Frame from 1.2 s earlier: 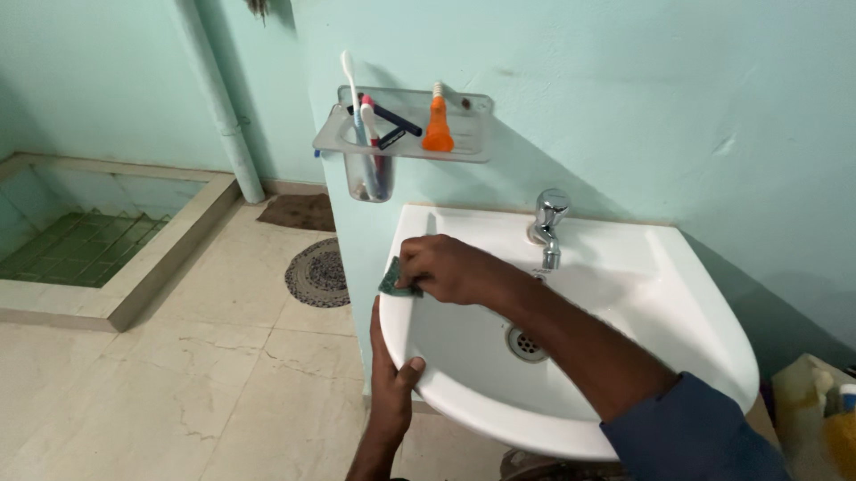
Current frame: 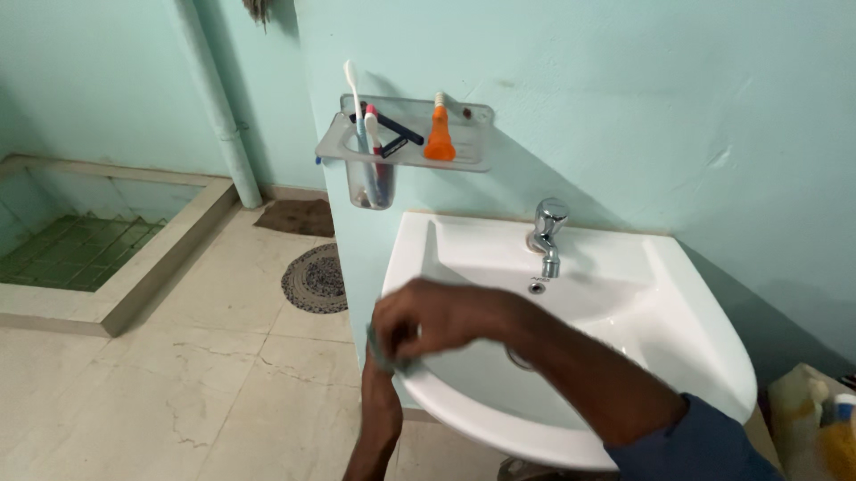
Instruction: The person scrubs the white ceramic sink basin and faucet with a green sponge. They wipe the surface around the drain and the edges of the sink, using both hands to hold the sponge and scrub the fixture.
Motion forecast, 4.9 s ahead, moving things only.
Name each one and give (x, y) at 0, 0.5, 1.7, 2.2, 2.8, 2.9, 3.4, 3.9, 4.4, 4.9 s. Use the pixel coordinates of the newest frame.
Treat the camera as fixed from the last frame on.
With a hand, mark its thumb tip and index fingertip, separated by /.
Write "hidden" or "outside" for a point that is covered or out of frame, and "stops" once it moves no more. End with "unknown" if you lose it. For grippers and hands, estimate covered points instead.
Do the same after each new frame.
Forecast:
green scrub sponge: (383, 351) (385, 260) (405, 215) (409, 219) (388, 250) (404, 224) (412, 258) (393, 233) (384, 233) (394, 218)
left hand: (376, 341)/(392, 312) (425, 366)/(380, 303) (388, 389)/(380, 390) (424, 305)/(363, 255) (423, 299)/(366, 231) (421, 306)/(386, 230) (432, 286)/(400, 242) (394, 246)/(391, 239) (388, 229)/(382, 252) (401, 228)/(395, 229)
right hand: (405, 351)/(397, 347) (407, 278)/(388, 276) (418, 260)/(403, 219) (440, 257)/(409, 235) (434, 271)/(395, 248) (440, 272)/(401, 234) (465, 238)/(435, 228) (461, 257)/(443, 242) (453, 263)/(449, 256) (445, 265)/(445, 254)

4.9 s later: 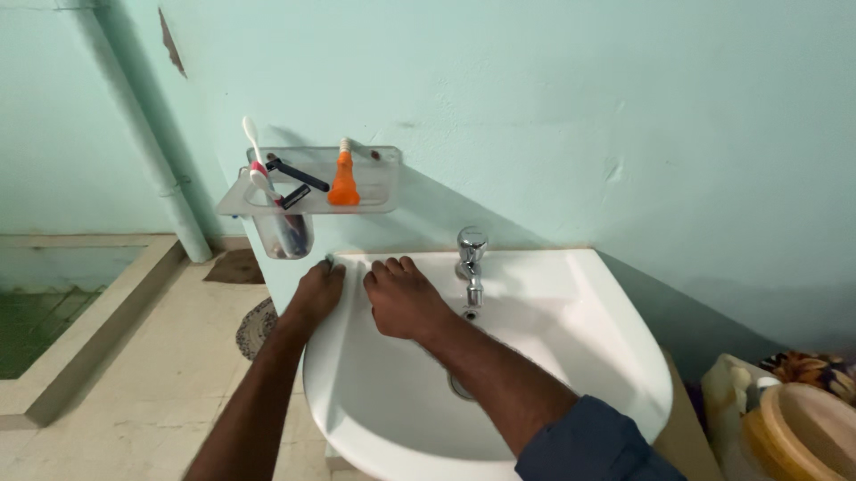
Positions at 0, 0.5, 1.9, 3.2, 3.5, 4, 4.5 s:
left hand: (338, 272)/(335, 273) (352, 298)/(339, 268) (372, 296)/(341, 276) (351, 289)/(342, 267) (355, 272)/(349, 247) (348, 280)/(337, 262) (364, 276)/(336, 254)
right hand: (380, 305)/(380, 294) (381, 302)/(374, 282) (381, 301)/(371, 277) (381, 299)/(373, 274) stops

